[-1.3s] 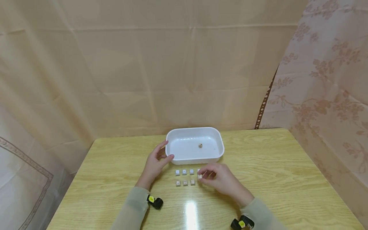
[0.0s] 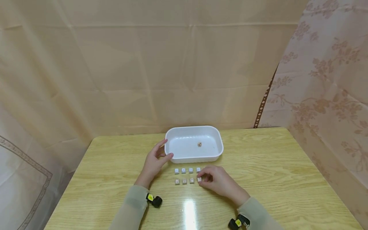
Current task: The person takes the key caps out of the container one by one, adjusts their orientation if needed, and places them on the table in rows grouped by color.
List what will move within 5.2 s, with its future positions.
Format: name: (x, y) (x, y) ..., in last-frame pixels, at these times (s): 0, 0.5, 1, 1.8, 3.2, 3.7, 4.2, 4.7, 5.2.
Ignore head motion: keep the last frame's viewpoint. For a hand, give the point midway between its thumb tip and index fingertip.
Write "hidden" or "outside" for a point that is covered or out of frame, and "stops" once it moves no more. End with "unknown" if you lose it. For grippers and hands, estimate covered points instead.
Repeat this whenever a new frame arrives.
right hand: (198, 180) (199, 180) (198, 180) (199, 180) (196, 141) (195, 143) (195, 144) stops

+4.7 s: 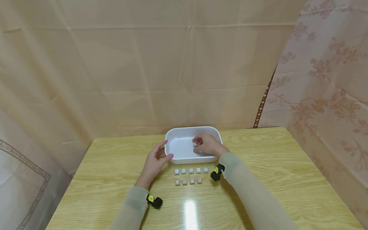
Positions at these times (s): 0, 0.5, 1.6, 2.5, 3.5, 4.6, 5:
pale pink keycap: (195, 144) (194, 144) (194, 141) (192, 139) (196, 138) (205, 166) (207, 175)
right hand: (194, 146) (193, 146) (192, 143) (190, 140) (195, 139) (202, 168) (205, 177)

